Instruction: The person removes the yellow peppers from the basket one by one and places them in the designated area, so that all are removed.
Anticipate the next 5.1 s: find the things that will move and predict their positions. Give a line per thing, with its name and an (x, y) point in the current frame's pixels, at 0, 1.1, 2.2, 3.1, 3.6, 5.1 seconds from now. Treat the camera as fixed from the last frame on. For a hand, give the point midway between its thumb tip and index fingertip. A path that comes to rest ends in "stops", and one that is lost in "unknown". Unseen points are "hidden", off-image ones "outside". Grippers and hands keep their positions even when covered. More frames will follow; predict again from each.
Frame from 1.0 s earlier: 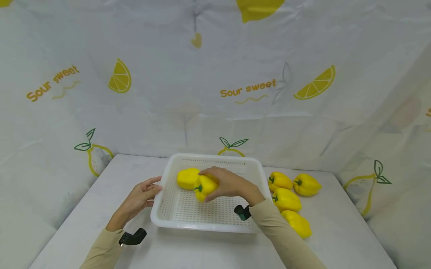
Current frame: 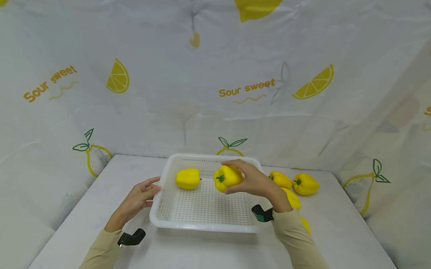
yellow bell pepper: (227, 179) (254, 184) (275, 185) (294, 187) (303, 191) (317, 202)
right hand: (228, 178) (255, 183) (277, 183) (295, 186) (305, 190) (322, 200)

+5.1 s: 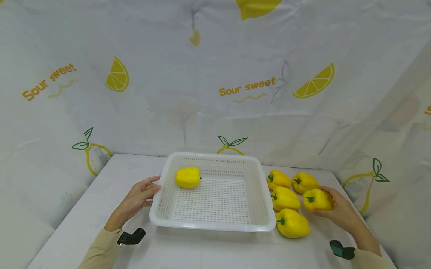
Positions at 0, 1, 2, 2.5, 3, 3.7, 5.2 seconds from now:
right hand: (321, 200) (317, 200) (316, 199) (314, 192) (310, 187) (296, 179) (262, 164)

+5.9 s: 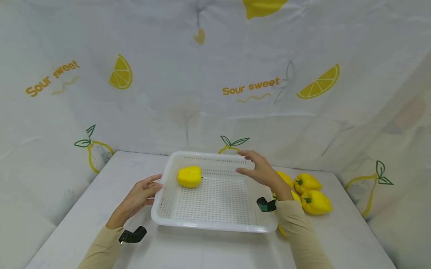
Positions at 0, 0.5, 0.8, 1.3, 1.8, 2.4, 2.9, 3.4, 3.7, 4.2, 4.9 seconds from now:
yellow bell pepper: (189, 176) (189, 176) (189, 176) (189, 176) (189, 176) (189, 176) (189, 177) (189, 180) (195, 183) (203, 183) (203, 182)
right hand: (243, 162) (231, 165) (225, 167) (214, 169) (208, 172) (200, 176) (198, 177) (198, 181) (201, 184) (208, 180) (204, 181)

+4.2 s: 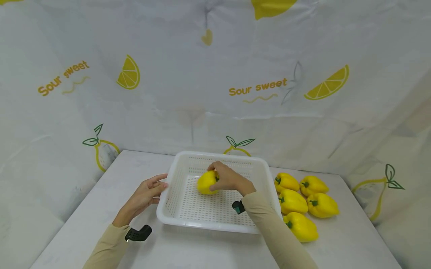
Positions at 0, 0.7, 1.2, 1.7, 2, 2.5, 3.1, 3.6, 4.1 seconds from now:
yellow bell pepper: (208, 183) (208, 182) (210, 181) (213, 177) (217, 176) (224, 174) (236, 176) (246, 177) (258, 181)
right hand: (213, 181) (209, 181) (212, 181) (217, 176) (220, 176) (228, 174) (238, 175) (248, 176) (260, 180)

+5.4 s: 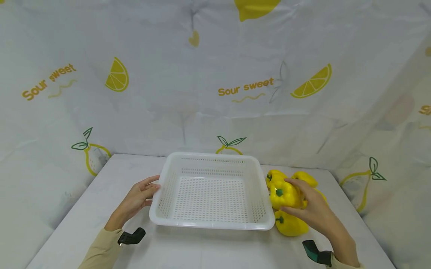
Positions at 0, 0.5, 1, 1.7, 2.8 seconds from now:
yellow bell pepper: (286, 196) (298, 203) (318, 210) (324, 217) (320, 221)
right hand: (288, 195) (300, 203) (322, 210) (328, 216) (325, 220)

